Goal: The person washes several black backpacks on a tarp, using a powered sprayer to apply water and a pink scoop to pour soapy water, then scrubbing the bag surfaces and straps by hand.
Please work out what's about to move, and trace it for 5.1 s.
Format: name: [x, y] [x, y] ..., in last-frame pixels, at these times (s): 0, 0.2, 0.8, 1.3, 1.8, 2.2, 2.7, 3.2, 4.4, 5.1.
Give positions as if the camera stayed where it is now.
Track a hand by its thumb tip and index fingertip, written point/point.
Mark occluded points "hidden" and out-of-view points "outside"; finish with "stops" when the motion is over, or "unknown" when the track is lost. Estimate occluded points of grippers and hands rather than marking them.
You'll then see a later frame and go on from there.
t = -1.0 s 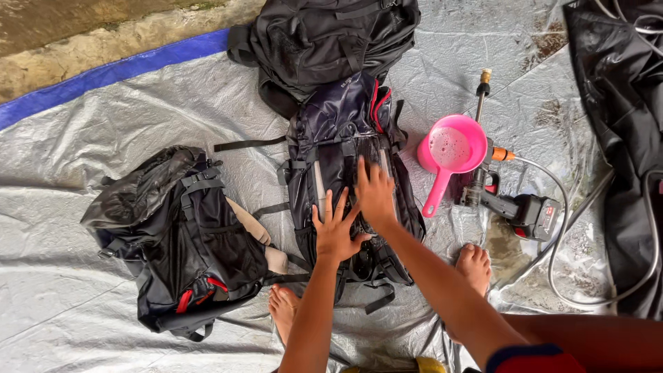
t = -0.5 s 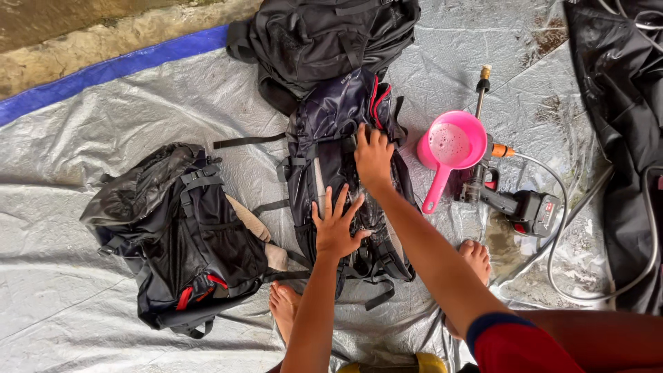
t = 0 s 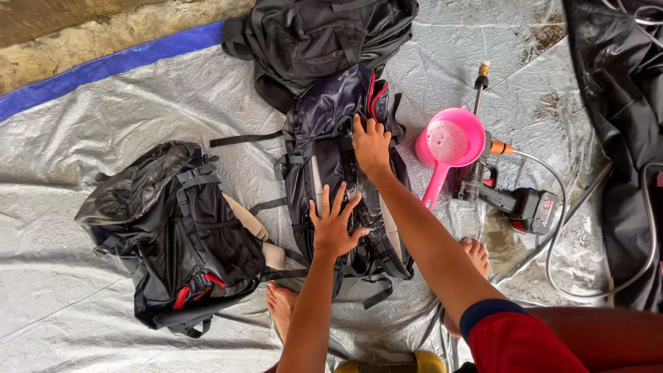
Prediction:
small dark scrub brush: hidden hidden [383, 146] [367, 148] [352, 163] [351, 170] [363, 175] [377, 189] [442, 123] hidden
left hand: [368, 229]/[359, 194] [368, 229]/[353, 202] [371, 230]/[357, 204] [370, 229]/[358, 200] [369, 229]/[356, 203] [369, 228]/[355, 200] [371, 228]/[357, 201] [368, 228]/[354, 204] [336, 225]/[329, 179] [336, 229]/[327, 177]
right hand: [356, 133]/[357, 116] [355, 192]/[348, 175] [382, 151]/[372, 130] [364, 155]/[359, 143] [351, 169]/[343, 160] [348, 179]/[341, 168] [359, 185]/[355, 173] [378, 190]/[371, 182] [439, 132]/[443, 123] [334, 173]/[339, 153]

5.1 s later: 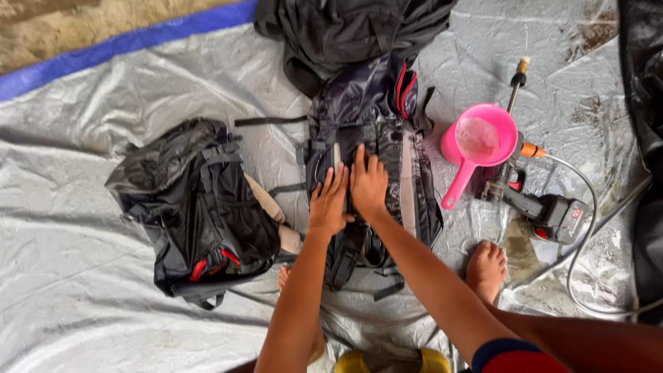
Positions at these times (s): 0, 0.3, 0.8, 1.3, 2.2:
right hand: [354, 164]/[361, 145] [352, 186]/[358, 168] [344, 153]/[351, 134] [341, 141]/[345, 123] [338, 155]/[334, 137]

